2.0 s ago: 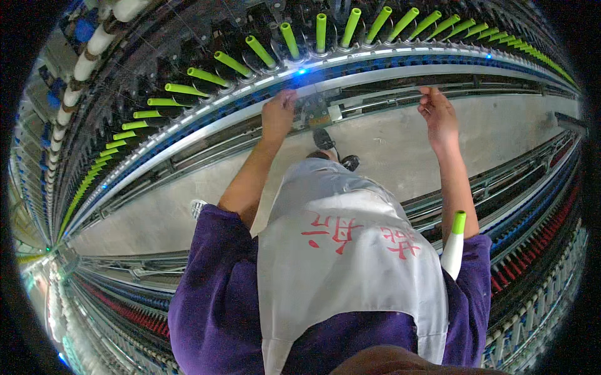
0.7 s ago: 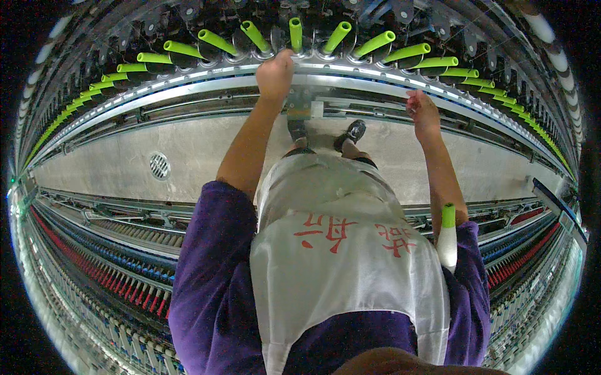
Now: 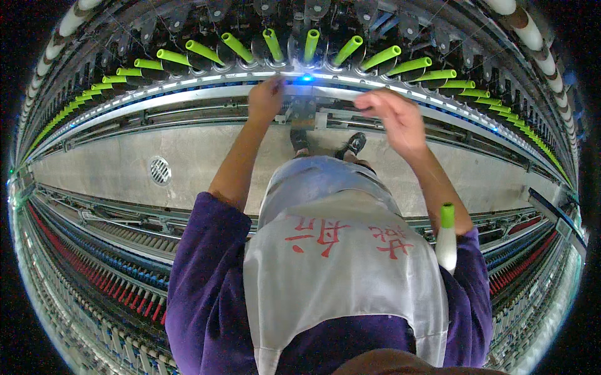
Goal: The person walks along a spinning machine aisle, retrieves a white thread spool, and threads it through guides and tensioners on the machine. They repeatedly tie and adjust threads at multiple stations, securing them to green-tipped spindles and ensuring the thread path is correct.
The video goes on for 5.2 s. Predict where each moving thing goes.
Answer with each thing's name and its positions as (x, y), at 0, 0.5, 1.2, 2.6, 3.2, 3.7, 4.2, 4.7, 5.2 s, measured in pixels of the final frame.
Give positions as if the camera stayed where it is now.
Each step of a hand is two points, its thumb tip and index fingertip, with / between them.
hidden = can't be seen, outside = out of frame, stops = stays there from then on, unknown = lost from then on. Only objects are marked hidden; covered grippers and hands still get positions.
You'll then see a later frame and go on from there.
white thread spool with green tip: (446, 241) (451, 252) (428, 257) (444, 231) (454, 271) (488, 276) (519, 245) (526, 214) (536, 209)
left hand: (286, 84)/(286, 77) (313, 85)/(301, 61) (313, 83)/(307, 67) (328, 200)/(346, 193) (470, 177)/(470, 171) (484, 196)/(481, 191) (503, 142)/(501, 138) (479, 119)/(480, 113) (496, 131)/(493, 130)
right hand: (372, 99)/(359, 102) (401, 123)/(384, 125) (372, 88)/(348, 91) unknown

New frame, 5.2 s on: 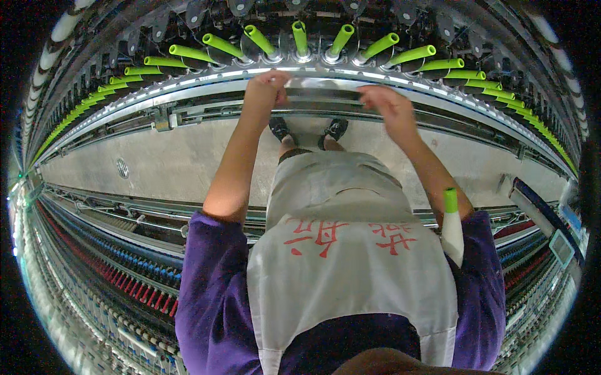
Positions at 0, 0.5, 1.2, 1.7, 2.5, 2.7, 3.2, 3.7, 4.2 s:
white thread spool with green tip: (452, 228) (450, 240) (441, 254) (432, 263) (310, 316) (267, 335) (207, 172) (163, 202) (140, 221)
left hand: (286, 74)/(289, 76) (276, 96)/(276, 85) (312, 78)/(300, 53) (313, 75)/(304, 56) (225, 282)/(288, 258) (254, 349)/(293, 329) (197, 178)/(198, 176) (215, 236)/(218, 238) (141, 223)/(145, 226)
right hand: (370, 93)/(359, 90) (370, 108)/(362, 105) (351, 113)/(346, 114) (351, 86)/(335, 97) unknown

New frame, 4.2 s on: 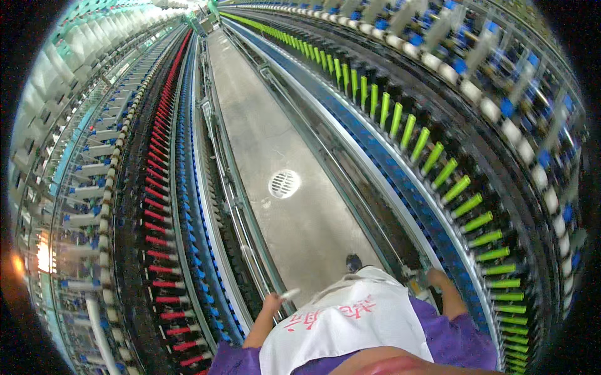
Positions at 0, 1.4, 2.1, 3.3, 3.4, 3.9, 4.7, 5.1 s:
white thread spool with green tip: (287, 295) hidden (204, 65) (203, 47) (204, 45) (215, 33) (225, 27) (228, 25)
left hand: (288, 301)/(282, 303) (207, 126)/(207, 131) (201, 66)/(201, 68) (200, 46)/(201, 48) (202, 45)/(202, 46) (213, 32)/(213, 33) (224, 26)/(225, 27) (227, 24)/(227, 25)
right hand: (430, 283)/(431, 280) (235, 60)/(235, 59) (249, 66)/(251, 68) (226, 26)/(227, 27) (225, 19)/(226, 19) outside outside (238, 4)/(239, 4)

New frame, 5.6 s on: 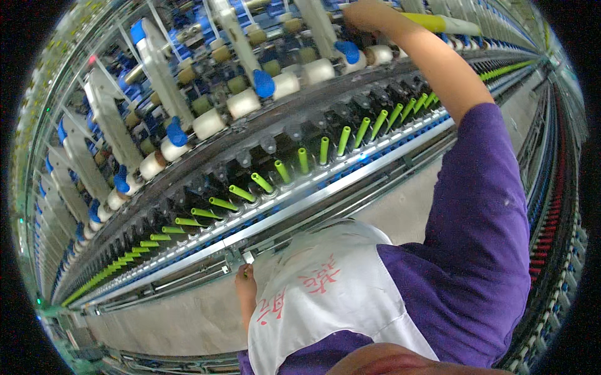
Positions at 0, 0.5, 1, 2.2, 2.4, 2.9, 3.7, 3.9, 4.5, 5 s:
white thread spool with green tip: (262, 260) (258, 265) (262, 276) (263, 259) (261, 257) (263, 261) (269, 269) (274, 280) (257, 258) (265, 280)
left hand: (251, 266)/(249, 267) (251, 270)/(249, 269) (254, 282)/(254, 282) (255, 265)/(253, 264) (253, 263)/(251, 262) (256, 268)/(253, 267) (261, 276)/(260, 276) (265, 285)/(267, 286) (250, 263)/(249, 262) (258, 280)/(257, 280)
right hand: (359, 25)/(360, 22) outside (247, 2)/(250, 2) (335, 116)/(330, 110) (337, 177)/(334, 175) (286, 46)/(270, 44) (195, 18)/(198, 15) (204, 16)/(210, 12) (239, 71)/(239, 66) (313, 162)/(314, 162)

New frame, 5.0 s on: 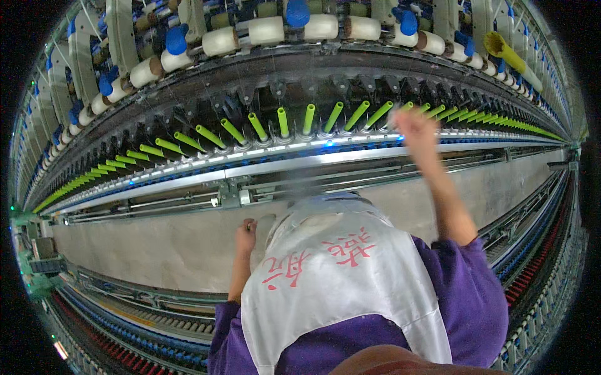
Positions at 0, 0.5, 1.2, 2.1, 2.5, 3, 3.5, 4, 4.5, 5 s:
white thread spool with green tip: (263, 225) (263, 202) (257, 234) (182, 283) (154, 275) (126, 245) (106, 218) (108, 221) (110, 224) (129, 230)
left hand: (256, 223)/(254, 222) (253, 205)/(252, 204) (254, 240)/(250, 237) (176, 289)/(180, 288) (149, 282)/(152, 281) (120, 249)/(124, 250) (102, 220)/(104, 220) (107, 226)/(110, 223) (106, 224)/(109, 222) (110, 229)/(113, 226)
right hand: (394, 117)/(391, 118) outside outside unknown

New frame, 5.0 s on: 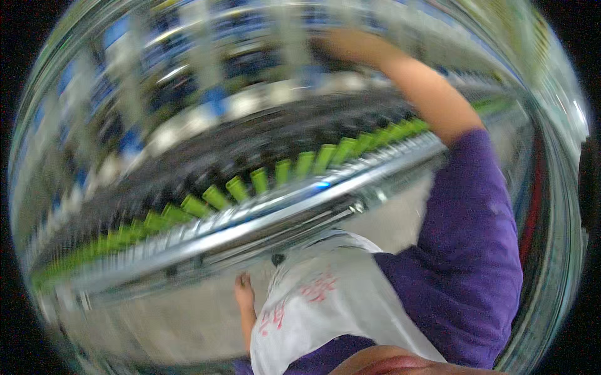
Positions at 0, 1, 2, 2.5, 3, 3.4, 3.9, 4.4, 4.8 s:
white thread spool with green tip: (314, 252) (416, 216) (518, 183) (513, 140) (507, 146) (506, 149) (505, 134) (509, 124) (509, 128)
left hand: (247, 277)/(244, 274) (416, 207)/(409, 207) (517, 162)/(517, 162) (472, 122)/(470, 122) (452, 128)/(450, 124) (449, 125)/(448, 124) (465, 108)/(463, 108) (453, 133)/(448, 128) (450, 129)/(443, 123)
right hand: (327, 40)/(321, 35) (418, 278)/(416, 278) (486, 159)/(484, 154) (490, 133)/(488, 128) (472, 116)/(469, 117) (468, 122)/(465, 124) (472, 122)/(469, 124) (490, 117)/(488, 120) (484, 122)/(482, 124)

